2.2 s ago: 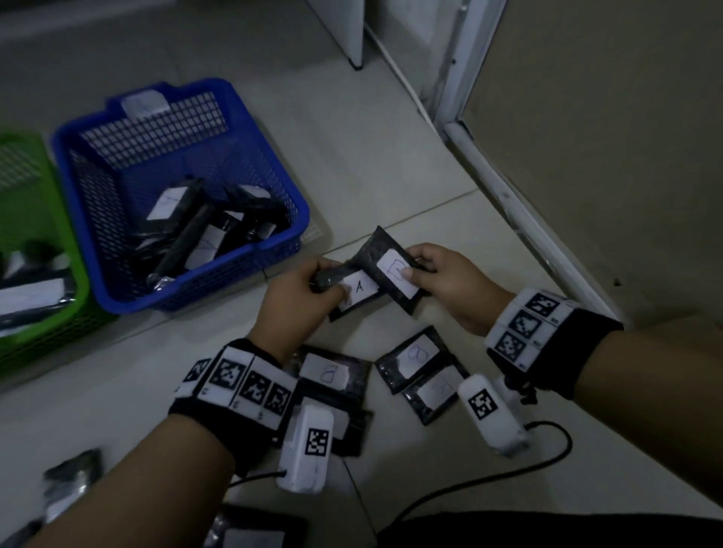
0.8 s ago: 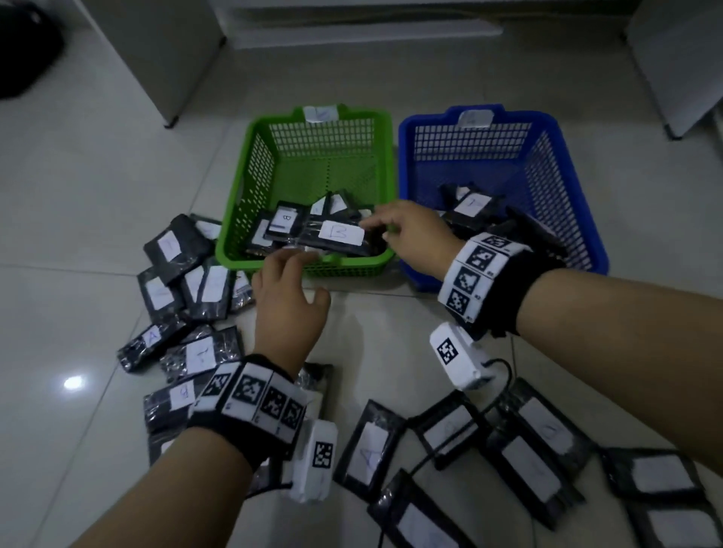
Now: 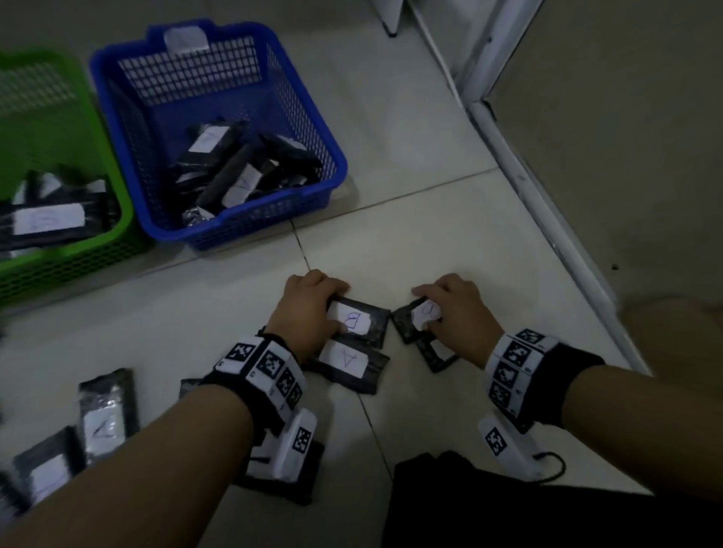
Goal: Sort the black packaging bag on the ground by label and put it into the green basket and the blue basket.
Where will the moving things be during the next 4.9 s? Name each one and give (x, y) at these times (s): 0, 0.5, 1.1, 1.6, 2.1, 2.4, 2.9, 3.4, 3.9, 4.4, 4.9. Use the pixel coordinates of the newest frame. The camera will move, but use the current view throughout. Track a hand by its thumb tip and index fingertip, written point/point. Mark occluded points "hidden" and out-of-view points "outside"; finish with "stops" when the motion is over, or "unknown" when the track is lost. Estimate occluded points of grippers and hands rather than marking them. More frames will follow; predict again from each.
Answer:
black bag labeled B: (356, 320) (280, 229) outside outside outside stops
black bag labeled A: (348, 362) (348, 362) (348, 362) (348, 362) (343, 361) (339, 352) (234, 224) (142, 157) (167, 177) stops
black bag labeled B: (420, 316) (353, 232) (45, 169) (89, 163) stops
black bag labeled B: (438, 351) (438, 351) (438, 351) (438, 351) (438, 351) (438, 351) (438, 351) (438, 351) (438, 351) (438, 351) (394, 332)
black bag labeled B: (272, 364) (272, 364) (272, 364) (272, 364) (276, 358) (274, 350) (130, 213) (10, 190) outside stops
left hand: (346, 327)/(346, 286) (259, 212)/(258, 208) outside outside (289, 369)/(260, 318) (286, 374)/(261, 327) (115, 202)/(63, 190) (11, 199)/outside (100, 210)/(100, 191) (328, 299)/(334, 284) (317, 388)/(320, 366)
right hand: (425, 328)/(415, 299) (356, 226)/(354, 219) (62, 174)/(44, 159) (86, 191)/(61, 173) (334, 359)/(326, 324) (338, 380)/(340, 337) (222, 220)/(229, 208) (155, 180)/(152, 142) (209, 194)/(182, 183) (412, 312)/(397, 295) (390, 347)/(397, 326)

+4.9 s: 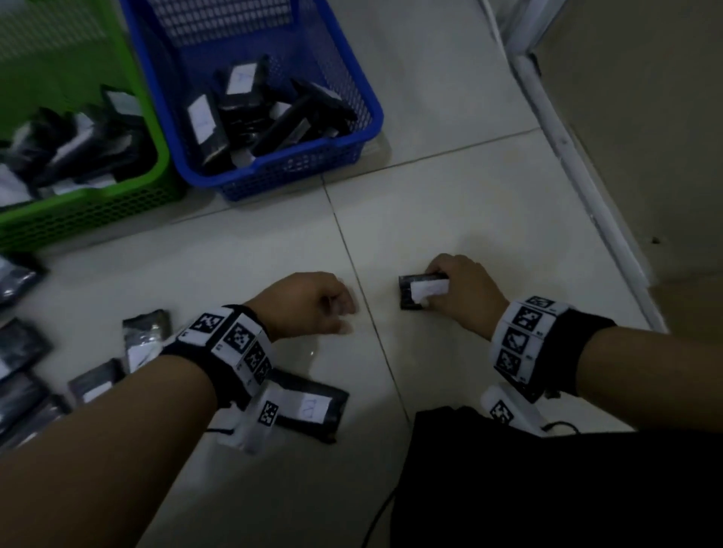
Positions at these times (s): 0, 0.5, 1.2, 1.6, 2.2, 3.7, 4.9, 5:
black bag labeled B: (424, 290) (331, 264) (222, 145) (88, 109) (82, 110) stops
black bag labeled B: (307, 406) (313, 394) (161, 184) (21, 151) (5, 165) stops
black bag labeled A: (213, 367) (213, 367) (213, 367) (213, 367) (213, 367) (236, 68) stops
shiny black bag labeled A: (147, 339) (147, 339) (147, 339) (147, 339) (147, 339) (195, 100) (195, 110) (195, 110)
black bag labeled B: (97, 384) (97, 384) (97, 384) (97, 384) (97, 384) hidden (87, 417) (87, 412)
left hand: (346, 339)/(349, 319) (287, 418)/(297, 369) (118, 204)/(102, 163) outside (135, 338)/(110, 321) (196, 114)/(185, 96) outside outside
right hand: (417, 306)/(424, 287) (340, 271)/(333, 251) (230, 153)/(211, 121) (94, 126)/(76, 93) (189, 320)/(171, 326) (253, 102)/(245, 77) (103, 435)/(82, 374) (88, 406)/(80, 366)

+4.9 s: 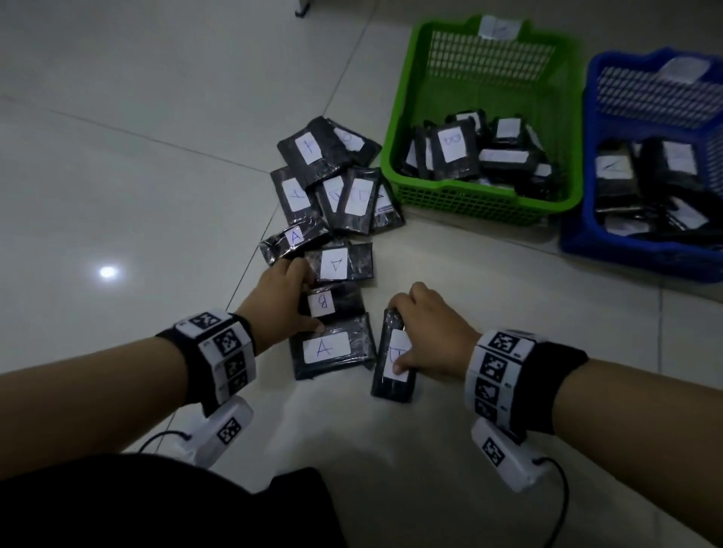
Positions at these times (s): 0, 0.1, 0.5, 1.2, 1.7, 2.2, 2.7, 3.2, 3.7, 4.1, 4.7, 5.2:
black bag labeled B: (395, 354) (398, 350) (430, 250) (624, 133) (601, 126) (513, 139) stops
black bag with small B label: (328, 302) (327, 302) (349, 223) (449, 123) (447, 127) (439, 127) stops
black bag labeled A: (337, 263) (337, 263) (337, 263) hidden hidden hidden (344, 274) (346, 261) (509, 146) (682, 159) (666, 148) (669, 145)
narrow black bag labeled A: (295, 238) (295, 238) hidden hidden hidden hidden (299, 234) (298, 238) (432, 130) (621, 108) (624, 123) (624, 123)
left hand: (320, 333)/(310, 290) (320, 326)/(313, 294) (346, 233)/(354, 219) (450, 165)/(452, 132) (451, 170)/(457, 145) (427, 167)/(440, 153) (305, 246)/(287, 219) (304, 250)/(293, 238) (427, 130)/(435, 108) (641, 134)/(635, 117) (604, 158)/(608, 137) (363, 249)/(367, 239)
right hand: (391, 374)/(392, 315) (394, 345)/(395, 308) (446, 222)/(446, 217) (643, 153)/(657, 136) (603, 159)/(617, 131) (509, 165)/(512, 143) (355, 268)/(370, 247) (368, 254)/(374, 244) (559, 144)/(561, 136) outside (673, 181)/(675, 157) (433, 230)/(414, 223)

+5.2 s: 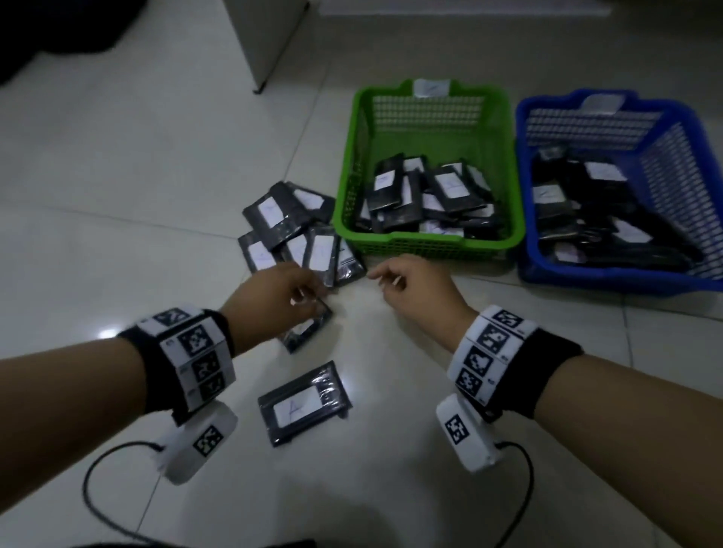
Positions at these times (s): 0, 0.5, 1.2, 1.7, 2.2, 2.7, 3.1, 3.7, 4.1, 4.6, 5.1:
large black bag labeled A: (303, 402) (311, 401) (297, 328) (347, 180) (446, 176) (559, 148) (593, 176) stops
small black bag labeled B: (305, 324) (304, 324) (327, 267) (402, 137) (437, 153) (473, 169) (473, 169) hidden hidden hidden hidden
black bag labeled A: (260, 254) (260, 254) (260, 254) (260, 254) (260, 254) (260, 254) (260, 254) (260, 254) (260, 254) (264, 257) (254, 271)
black bag with white label: (321, 255) (321, 255) (321, 255) (321, 255) (321, 255) (321, 255) (321, 255) (321, 255) (321, 255) (314, 258) (304, 257)
left hand: (321, 309)/(325, 298) (294, 411)/(290, 374) (274, 323)/(278, 309) (321, 154)/(331, 139) (436, 141)/(413, 138) (556, 144)/(552, 132) (585, 179)/(573, 162) (321, 172)/(329, 169) (272, 257)/(265, 241) (280, 269)/(242, 250) (252, 279)/(254, 275)
right hand: (386, 282)/(368, 277) (320, 328)/(294, 298) (324, 281)/(327, 263) (427, 142)/(427, 122) (504, 187)/(496, 173) (616, 162)/(608, 154) (616, 184)/(608, 172) (437, 194)/(415, 175) (336, 275)/(306, 264) (329, 294)/(304, 286) (318, 288)/(311, 285)

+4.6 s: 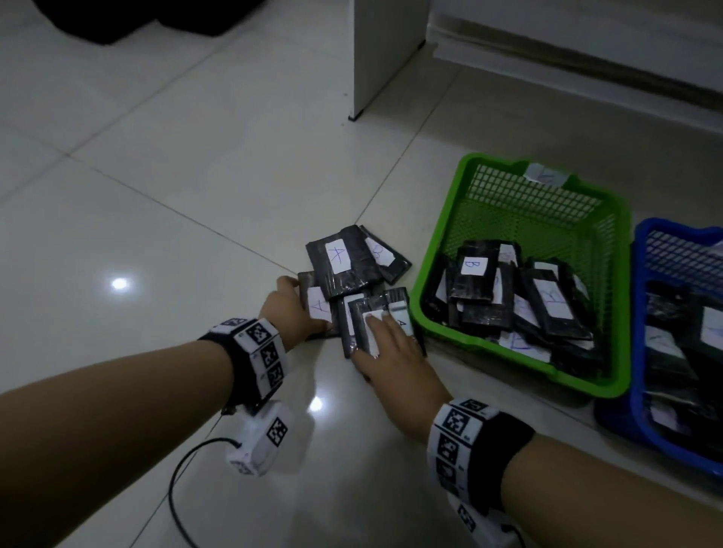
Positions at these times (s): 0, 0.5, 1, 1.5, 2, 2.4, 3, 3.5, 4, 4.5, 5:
black bag labeled A: (317, 304) (307, 325) (386, 246) (463, 262) (452, 265) stops
black bag with white label: (372, 325) (365, 326) (453, 237) (524, 264) (519, 258) (519, 258) (519, 258) (519, 258) (519, 258) hidden hidden
black bag labeled B: (349, 320) (349, 320) (349, 320) (349, 320) (349, 320) (358, 323) (337, 343) (325, 357) (364, 275) (543, 225) (564, 263)
black bag labeled A with barcode: (400, 313) (400, 313) (400, 313) (400, 313) (400, 313) (400, 313) (397, 324) (379, 333) (421, 303) (678, 246) (703, 296)
left hand: (332, 325)/(296, 290) (304, 338)/(306, 329) (385, 267)/(384, 255) (459, 274)/(450, 256) (363, 281)/(364, 278) (363, 333)/(337, 320) (337, 353)/(329, 354) (319, 368)/(317, 361) (357, 295)/(359, 276) (540, 242)/(519, 213) (559, 281)/(546, 263)
right hand: (380, 373)/(354, 355) (373, 369)/(367, 364) (455, 287)/(466, 281) (531, 304)/(533, 299) (435, 329)/(423, 320) (386, 404)/(383, 364) (388, 366)/(399, 361) (374, 367)/(389, 337) (416, 334)/(417, 311) (685, 260)/(669, 259) (704, 302)/(718, 287)

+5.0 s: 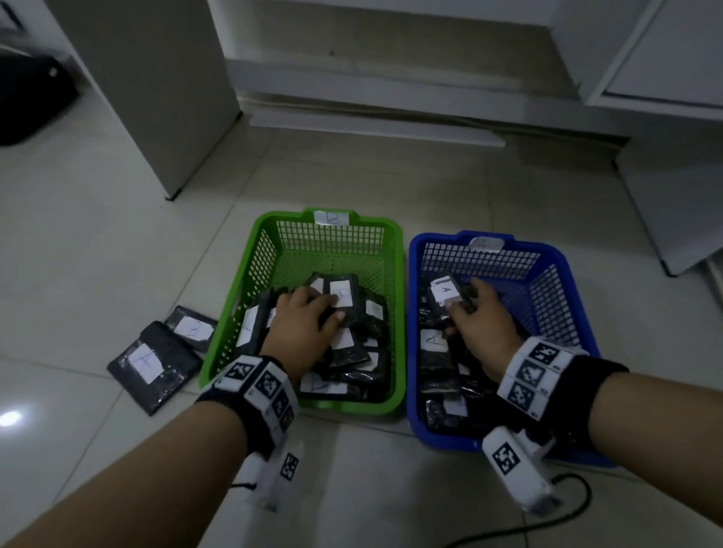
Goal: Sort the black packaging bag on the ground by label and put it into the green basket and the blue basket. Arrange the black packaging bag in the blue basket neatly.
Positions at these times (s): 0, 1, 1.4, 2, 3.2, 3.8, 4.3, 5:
wide black bag labeled A: (154, 364) (152, 362) (117, 371) (105, 337) (500, 255) (542, 270) (522, 278) (502, 295)
black bag labeled B: (193, 328) (191, 329) (192, 322) (208, 276) (354, 272) stops
left hand: (338, 314)/(333, 298) (154, 380)/(122, 335) (97, 361)/(97, 358) (74, 330)/(83, 314) (482, 257)/(483, 243) (507, 314)/(490, 289) (498, 304)/(471, 290) (501, 310)/(459, 278)
right hand: (443, 301)/(460, 282) (185, 330)/(198, 320) (187, 335)/(200, 327) (168, 307)/(190, 287) (523, 262)/(524, 282) (573, 257)/(573, 255) (546, 273)/(556, 260) (528, 316)/(515, 283)

